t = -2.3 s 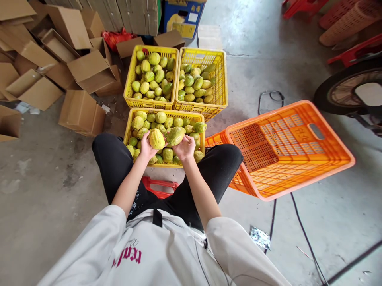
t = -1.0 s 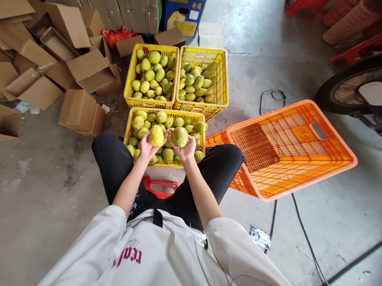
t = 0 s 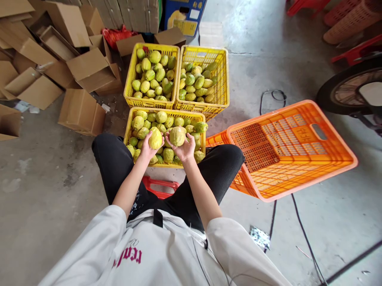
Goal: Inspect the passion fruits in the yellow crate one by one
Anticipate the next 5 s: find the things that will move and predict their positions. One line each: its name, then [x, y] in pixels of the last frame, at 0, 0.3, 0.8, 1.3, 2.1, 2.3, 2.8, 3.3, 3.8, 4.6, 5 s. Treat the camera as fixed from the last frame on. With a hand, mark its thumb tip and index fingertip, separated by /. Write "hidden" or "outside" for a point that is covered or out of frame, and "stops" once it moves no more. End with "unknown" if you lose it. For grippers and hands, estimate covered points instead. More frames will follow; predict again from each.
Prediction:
mottled green passion fruit: [177, 136] [178, 135] [177, 140] [178, 137] [175, 141] [176, 140] [173, 139] [173, 143] [176, 137] [175, 143] [175, 143]
left hand: [152, 131]/[157, 130] [153, 132]/[158, 129] [155, 133]/[160, 131] [151, 131]/[159, 129] [152, 131]/[161, 130] [152, 130]/[162, 129] [157, 131]/[162, 131] [161, 134]/[164, 134] [156, 134]/[162, 130] [158, 134]/[163, 132] [160, 135]/[163, 132]
right hand: [186, 132]/[180, 127] [185, 131]/[179, 128] [181, 131]/[178, 131] [184, 130]/[178, 130] [179, 133]/[175, 133] [183, 132]/[177, 132] [179, 131]/[174, 132] [176, 131]/[173, 135] [182, 132]/[180, 130] [177, 132]/[176, 135] [175, 132]/[176, 134]

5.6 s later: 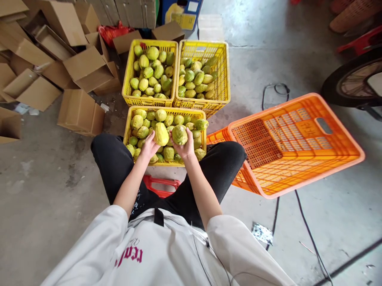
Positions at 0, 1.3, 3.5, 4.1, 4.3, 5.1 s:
yellow passion fruit: [161, 134] [160, 143] [156, 78] stops
left hand: [154, 131]/[159, 126] [156, 135]/[159, 136] unknown
right hand: [185, 127]/[178, 128] [182, 132]/[175, 131] [169, 156]/[166, 150] [165, 158]/[166, 147] [164, 158]/[166, 147] [166, 152]/[166, 147]

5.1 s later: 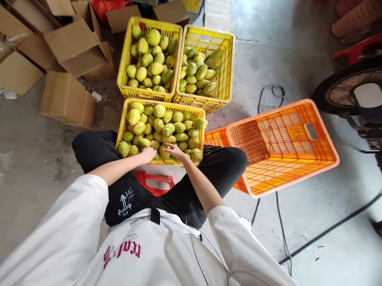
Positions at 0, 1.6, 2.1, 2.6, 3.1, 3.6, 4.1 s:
wrinkled yellow-green passion fruit: hidden [152, 152] [153, 149] [152, 148] [155, 143] [146, 142] [149, 153]
large bumpy yellow-green passion fruit: hidden hidden hidden [164, 152] [171, 147] [182, 142] [184, 152]
left hand: [150, 157]/[153, 154] [159, 148]/[159, 149] [150, 139]/[160, 146] [150, 139]/[159, 145] [152, 133]/[162, 132] [135, 131]/[147, 126] [146, 142]/[155, 137]

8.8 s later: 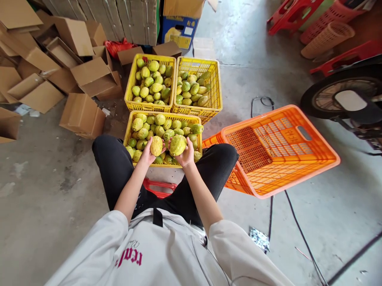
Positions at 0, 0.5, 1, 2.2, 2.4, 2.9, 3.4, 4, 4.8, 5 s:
left hand: [151, 137]/[159, 136] [151, 138]/[156, 134] [151, 137]/[158, 136] [150, 136]/[154, 134] [150, 136]/[153, 136] [152, 138]/[158, 138] [144, 136]/[150, 134] [149, 137]/[157, 136] stops

